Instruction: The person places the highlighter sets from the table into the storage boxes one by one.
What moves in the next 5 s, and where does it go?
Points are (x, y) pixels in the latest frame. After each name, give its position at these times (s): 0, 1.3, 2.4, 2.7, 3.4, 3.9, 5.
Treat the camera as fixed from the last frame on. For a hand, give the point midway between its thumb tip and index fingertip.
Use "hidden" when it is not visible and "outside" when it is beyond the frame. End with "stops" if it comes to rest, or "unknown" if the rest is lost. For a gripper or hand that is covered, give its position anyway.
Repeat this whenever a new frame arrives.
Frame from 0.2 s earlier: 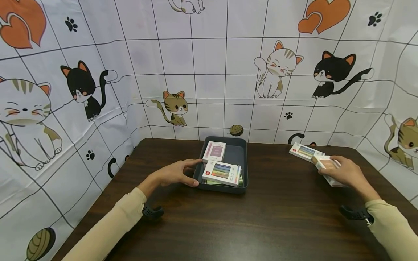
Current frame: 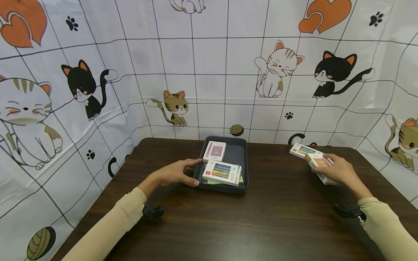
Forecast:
white and orange highlighter box: (322, 168) (291, 163) (282, 162) (281, 161) (270, 158) (263, 155) (246, 150)
right hand: (316, 161) (285, 157) (276, 157) (274, 155) (265, 152) (258, 150) (243, 145)

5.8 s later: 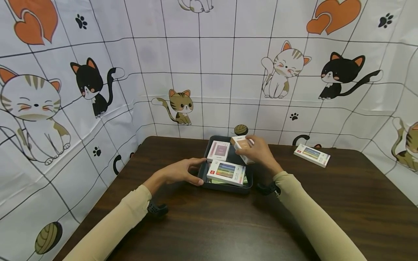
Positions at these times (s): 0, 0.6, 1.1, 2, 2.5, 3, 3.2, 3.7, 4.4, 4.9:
white and orange highlighter box: (243, 149) (239, 149) (236, 148) (232, 146) (233, 145) (233, 149) (234, 150) (236, 151) stops
right hand: (239, 143) (235, 144) (231, 143) (229, 140) (230, 138) (232, 141) (232, 143) (231, 147) (229, 152) (233, 149)

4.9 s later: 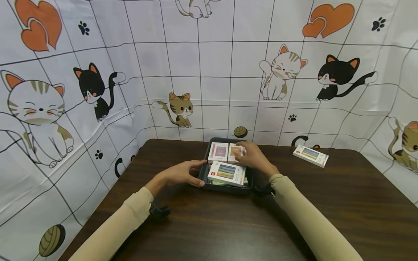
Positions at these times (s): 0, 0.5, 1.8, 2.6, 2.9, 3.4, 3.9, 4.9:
right hand: (233, 150) (242, 149) (273, 150) (291, 152) (298, 154) (304, 155) (311, 154) (311, 156)

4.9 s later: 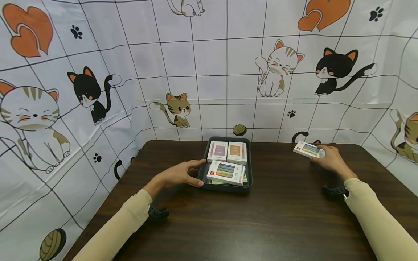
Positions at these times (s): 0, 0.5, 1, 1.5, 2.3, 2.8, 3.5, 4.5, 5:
white multicolor highlighter box: (310, 151) (309, 151) (309, 151) (307, 146) (296, 141) (276, 140) (250, 143) (230, 145) (228, 146)
right hand: (311, 152) (310, 152) (309, 153) (307, 150) (295, 146) (277, 145) (251, 148) (230, 149) (229, 150)

